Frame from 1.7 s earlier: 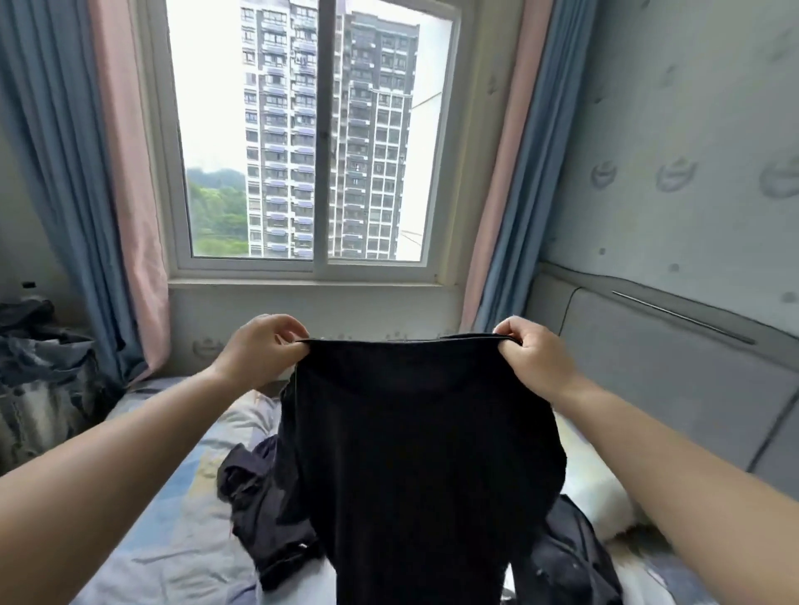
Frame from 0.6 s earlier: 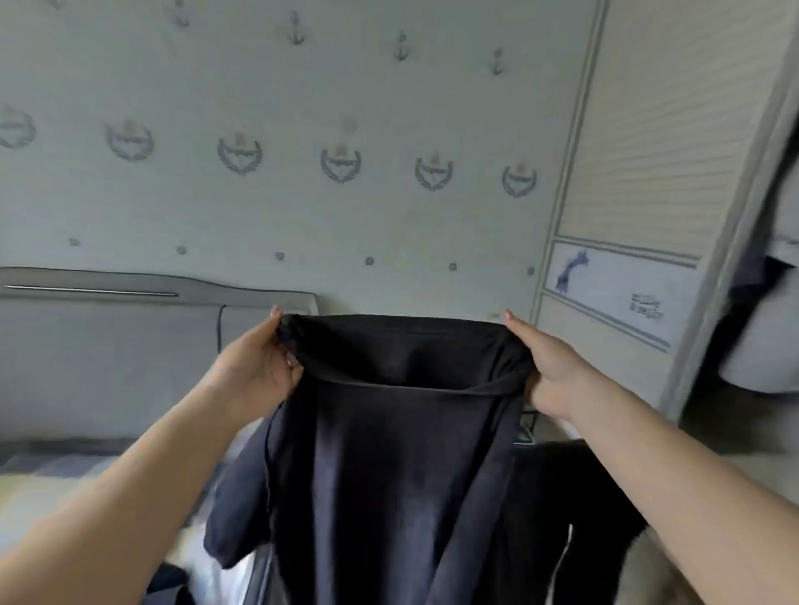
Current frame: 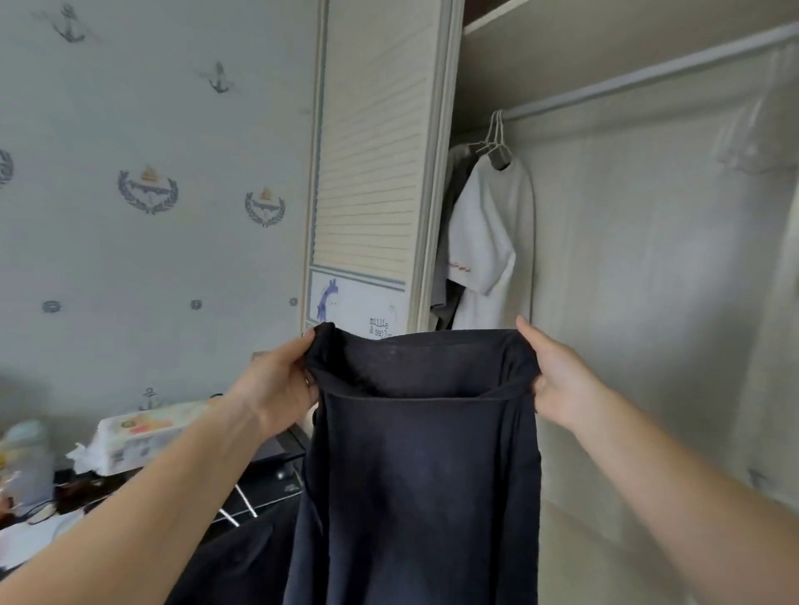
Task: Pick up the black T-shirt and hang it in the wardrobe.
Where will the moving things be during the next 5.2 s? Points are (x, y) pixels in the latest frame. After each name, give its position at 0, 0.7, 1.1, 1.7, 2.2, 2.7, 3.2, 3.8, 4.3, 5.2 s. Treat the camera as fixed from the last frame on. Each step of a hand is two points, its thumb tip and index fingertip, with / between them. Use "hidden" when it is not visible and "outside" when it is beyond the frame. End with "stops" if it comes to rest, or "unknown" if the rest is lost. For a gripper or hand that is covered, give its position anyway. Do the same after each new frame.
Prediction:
black T-shirt: (422, 486) (552, 352) (555, 293) (533, 257) (542, 247) (548, 252) (523, 281) (478, 340) (483, 365) (514, 361)
white wire hanger: (747, 131) (747, 131) (747, 131) (733, 131) (743, 129) (732, 119) (635, 184) (576, 261) (582, 268) (557, 304)
left hand: (317, 333)/(339, 334) (491, 249)/(500, 248) (522, 198)/(528, 198) (546, 182)/(548, 190) (551, 171)/(554, 182) (558, 178)/(563, 189) (543, 210)/(539, 220) (507, 272)/(502, 276) (498, 278)/(501, 285) (542, 269)/(545, 278)
right hand: (510, 315)/(493, 335) (622, 231)/(617, 244) (626, 210)/(639, 223) (735, 111)/(737, 95) (768, 102)/(768, 87) (758, 98)/(759, 85) (715, 151)/(710, 147) (640, 248)/(634, 243) (642, 252)/(644, 246) (619, 282)/(616, 277)

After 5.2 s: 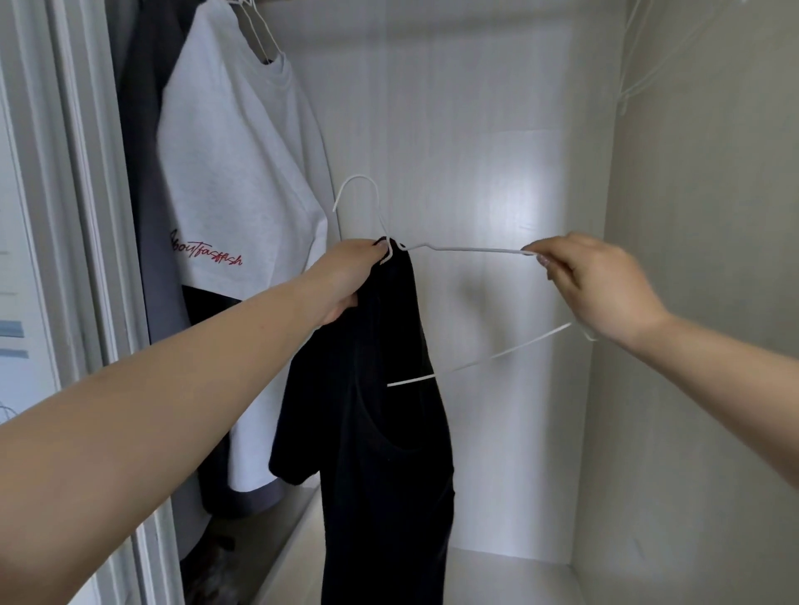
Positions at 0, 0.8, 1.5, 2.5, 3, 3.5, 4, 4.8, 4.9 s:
black T-shirt: (381, 449) (372, 461) (417, 496) (444, 499) (459, 500) (459, 407) (383, 256) (281, 157) (274, 160)
white wire hanger: (422, 306) (391, 305) (376, 343) (448, 335) (441, 318) (431, 249) (373, 76) outside outside
left hand: (390, 244)/(399, 261) (367, 232)/(366, 258) (367, 297)/(356, 320) (373, 308)/(334, 337) (380, 290)/(355, 325) (403, 213)/(410, 232) (362, 114)/(381, 127) (254, 62)/(245, 10) (252, 60)/(239, 19)
right hand: (542, 253)/(525, 245) (444, 463)/(480, 452) (513, 391)/(517, 379) (517, 386)/(528, 376) (524, 359)/(497, 337) (410, 243)/(412, 247) (321, 72)/(344, 84) outside/(225, 1) outside/(224, 2)

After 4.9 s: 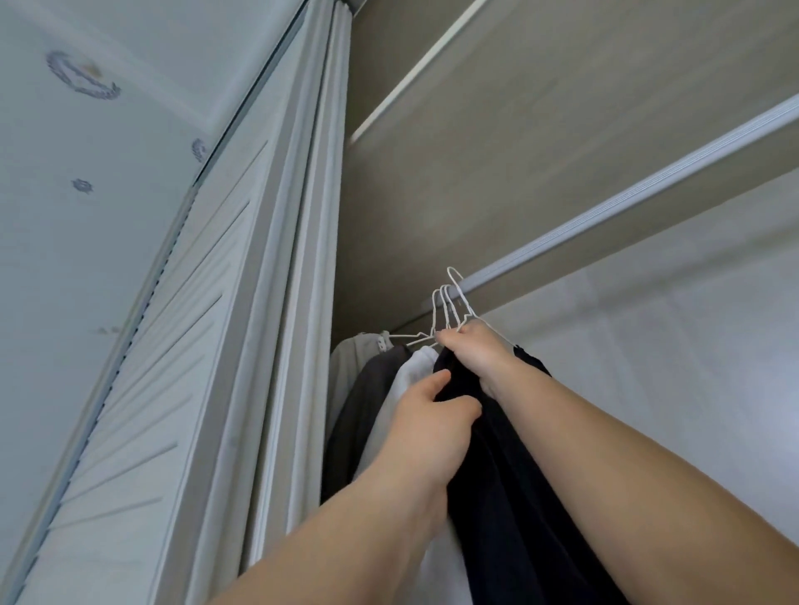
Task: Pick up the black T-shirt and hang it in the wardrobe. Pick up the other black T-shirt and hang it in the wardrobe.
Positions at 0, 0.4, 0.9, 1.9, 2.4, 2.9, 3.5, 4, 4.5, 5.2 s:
black T-shirt: (518, 518) (508, 544) (565, 604) hidden hidden hidden hidden hidden hidden hidden
white wire hanger: (479, 328) (471, 344) (485, 351) stops
left hand: (482, 408)/(460, 363) (471, 402)/(451, 368) (481, 475)/(464, 423) unknown
right hand: (435, 336)/(441, 345) (434, 338)/(451, 363) (491, 376)/(502, 360) unknown

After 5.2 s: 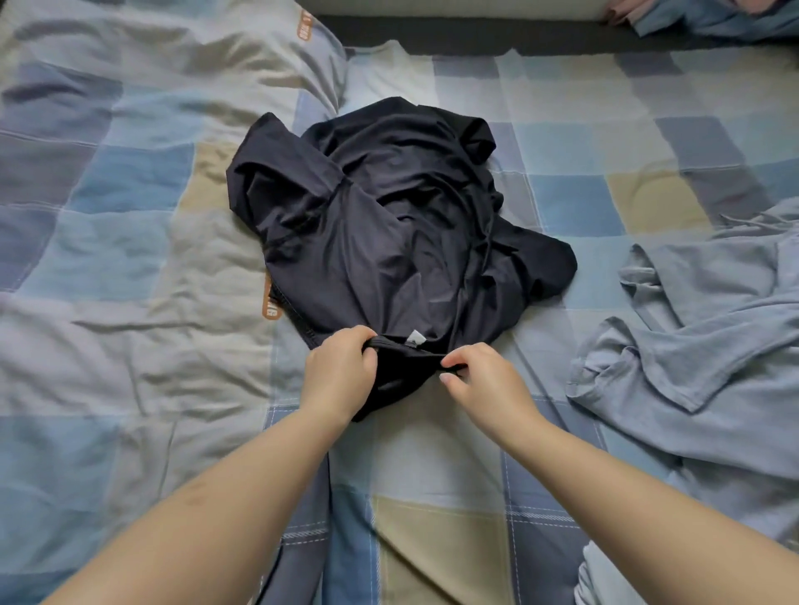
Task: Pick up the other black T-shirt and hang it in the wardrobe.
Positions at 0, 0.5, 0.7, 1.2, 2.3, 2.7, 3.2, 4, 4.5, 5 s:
black T-shirt: (387, 256) (415, 208) (573, 226) hidden hidden hidden hidden hidden hidden hidden
left hand: (366, 344)/(375, 335) (468, 254)/(436, 218) unknown
right hand: (442, 370)/(440, 360) (630, 206)/(606, 201) unknown

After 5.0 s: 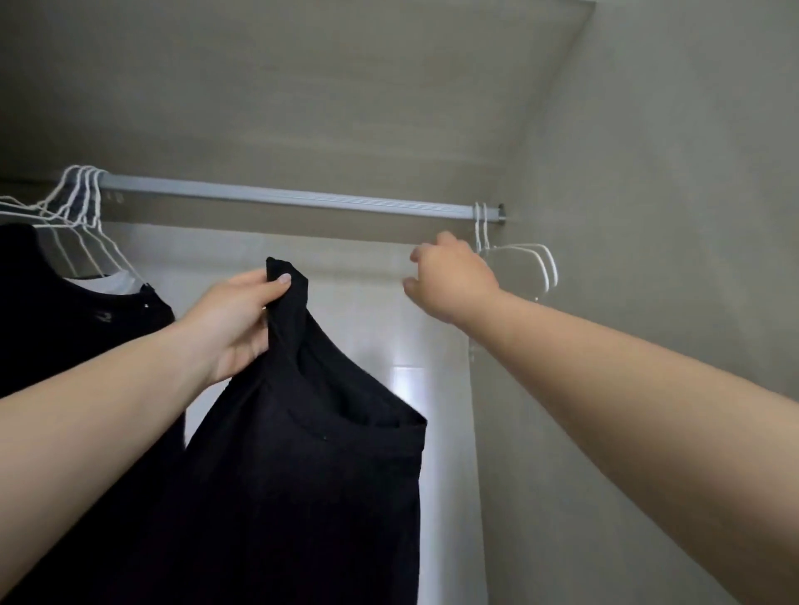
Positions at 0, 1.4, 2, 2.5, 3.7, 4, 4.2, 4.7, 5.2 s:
black T-shirt: (300, 486) (213, 561) outside outside outside outside outside outside outside
white wire hanger: (502, 274) (366, 390) (319, 504) (275, 544) outside (167, 599) (160, 595) outside (267, 584)
left hand: (291, 279)/(304, 276) (259, 380)/(248, 407) (168, 535)/(175, 536) (225, 513)/(236, 520) (172, 503)/(154, 537) (145, 505)/(126, 550) (138, 511)/(132, 551) (201, 547)/(185, 585) (191, 546)/(186, 561)
right hand: (415, 272)/(419, 261) (452, 340)/(417, 312) (427, 434)/(382, 405) (393, 462)/(347, 438) outside outside outside outside outside

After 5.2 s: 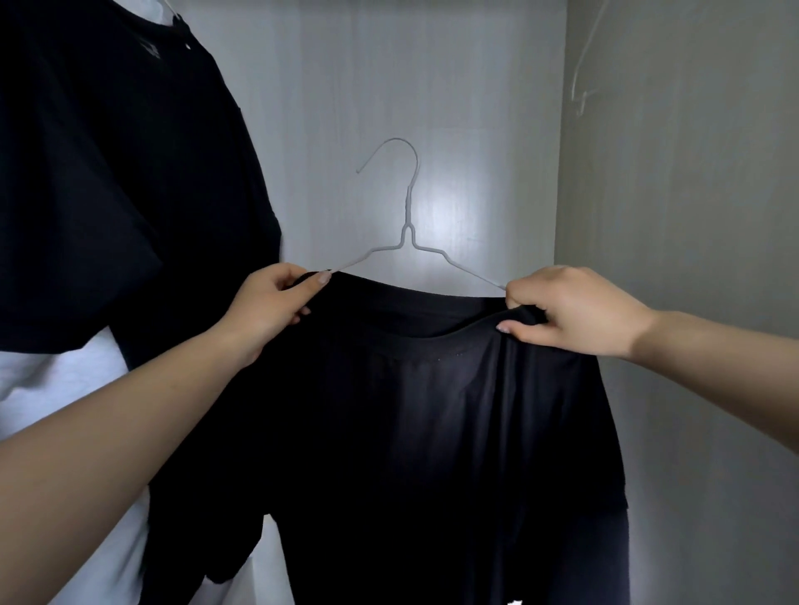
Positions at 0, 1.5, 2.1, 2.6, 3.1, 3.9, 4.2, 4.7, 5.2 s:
black T-shirt: (437, 455) (337, 326) (203, 126) (141, 125) (130, 147) (186, 234) (186, 234) hidden hidden
white wire hanger: (412, 284) (288, 71) outside outside outside outside hidden hidden hidden
left hand: (327, 269)/(324, 282) (255, 35)/(290, 104) outside outside outside outside unknown
right hand: (502, 322)/(523, 317) (242, 93)/(259, 118) outside outside outside outside unknown

